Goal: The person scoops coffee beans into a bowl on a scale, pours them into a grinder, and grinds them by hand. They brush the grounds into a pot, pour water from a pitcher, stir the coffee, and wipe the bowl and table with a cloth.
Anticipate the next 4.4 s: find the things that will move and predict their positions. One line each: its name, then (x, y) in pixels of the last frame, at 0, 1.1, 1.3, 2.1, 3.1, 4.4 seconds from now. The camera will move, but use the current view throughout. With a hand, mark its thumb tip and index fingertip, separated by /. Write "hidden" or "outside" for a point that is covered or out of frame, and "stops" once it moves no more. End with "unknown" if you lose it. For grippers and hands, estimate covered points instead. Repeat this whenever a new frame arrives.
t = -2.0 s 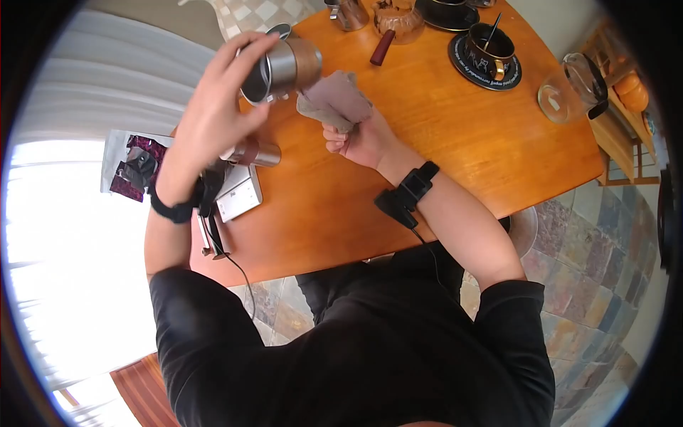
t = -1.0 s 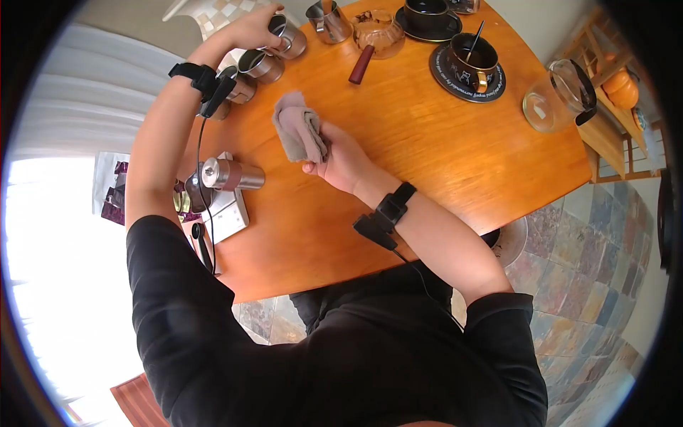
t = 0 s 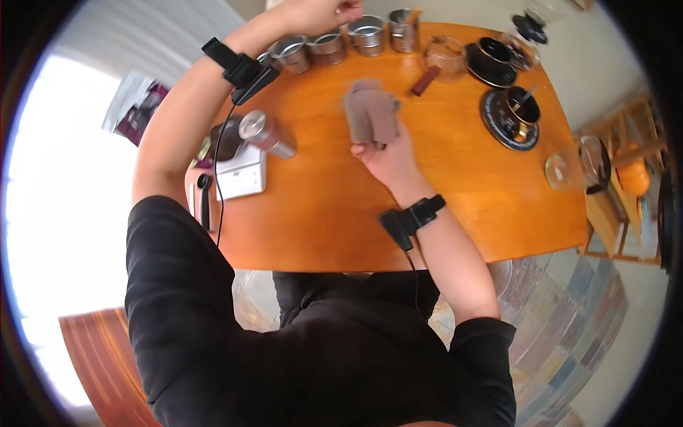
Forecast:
gray-brown cloth: (371, 113) (313, 162) (289, 194) (214, 255) (327, 229) (304, 209)
dark brown bowl: (226, 139) (226, 139) (226, 139) (226, 139) (226, 139) (290, 217)
left hand: (350, 16)/(351, 15) (262, 243)/(261, 230) (255, 253)/(255, 246) (236, 274)/(217, 253) (209, 160)/(216, 162) (292, 248)/(278, 194)
right hand: (387, 110)/(368, 104) (321, 195)/(311, 169) (301, 235)/(287, 208) (255, 268)/(246, 253) (328, 240)/(341, 230) (311, 242)/(300, 221)

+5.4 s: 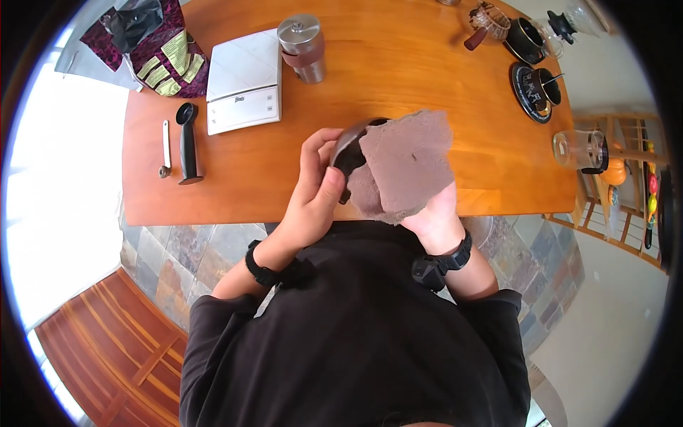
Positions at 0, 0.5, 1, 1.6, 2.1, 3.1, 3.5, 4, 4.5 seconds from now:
gray-brown cloth: (401, 165) (419, 163) (352, 158) (358, 141) (411, 137) (383, 161) (369, 168) (382, 173) (320, 145)
dark brown bowl: (357, 158) (348, 162) (345, 160) (351, 165) (359, 176) (345, 189) (294, 120) (274, 72) (356, 181)
left hand: (341, 169)/(337, 128) (305, 148)/(329, 128) (304, 149)/(328, 131) (322, 152)/(332, 135) (332, 173)/(344, 154) (334, 182)/(352, 192) (282, 133)/(299, 146) (259, 94)/(271, 103) (332, 171)/(342, 189)
right hand: (424, 147)/(388, 130) (455, 148)/(426, 118) (379, 182)/(369, 157) (385, 158)/(369, 145) (430, 147)/(427, 120) (391, 159)/(391, 145) (383, 143)/(375, 138) (404, 150)/(393, 146) (385, 141)/(370, 135)

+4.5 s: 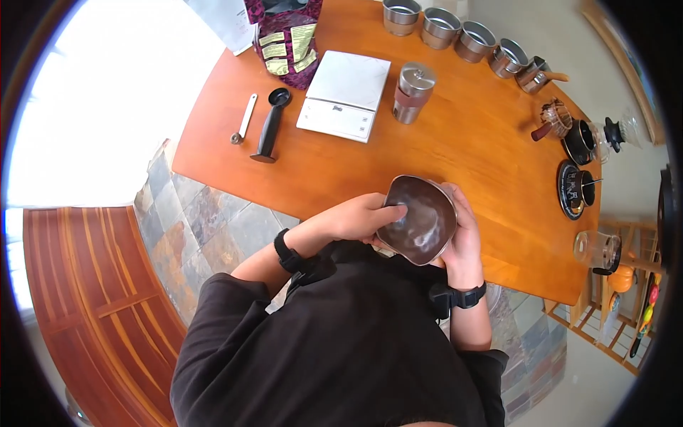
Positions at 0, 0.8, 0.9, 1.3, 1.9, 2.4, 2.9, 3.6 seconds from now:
gray-brown cloth: (406, 178) (334, 108) (324, 114) (312, 123) (342, 66) (348, 60) (331, 114) (447, 221)
dark brown bowl: (417, 219) (317, 185) (318, 185) (314, 182) (313, 183) (312, 184) (302, 183) (339, 86)
left hand: (404, 203)/(402, 221) (300, 178)/(312, 190) (299, 178)/(311, 190) (296, 176)/(307, 192) (296, 176)/(309, 189) (296, 176)/(310, 185) (290, 176)/(303, 180) (325, 104)/(327, 116)
right hand: (451, 195)/(442, 185) (350, 103)/(344, 90) (341, 96)/(334, 80) (324, 138)/(312, 112) (323, 93)/(327, 79) (346, 77)/(345, 69) (340, 131)/(333, 124) (451, 244)/(446, 233)

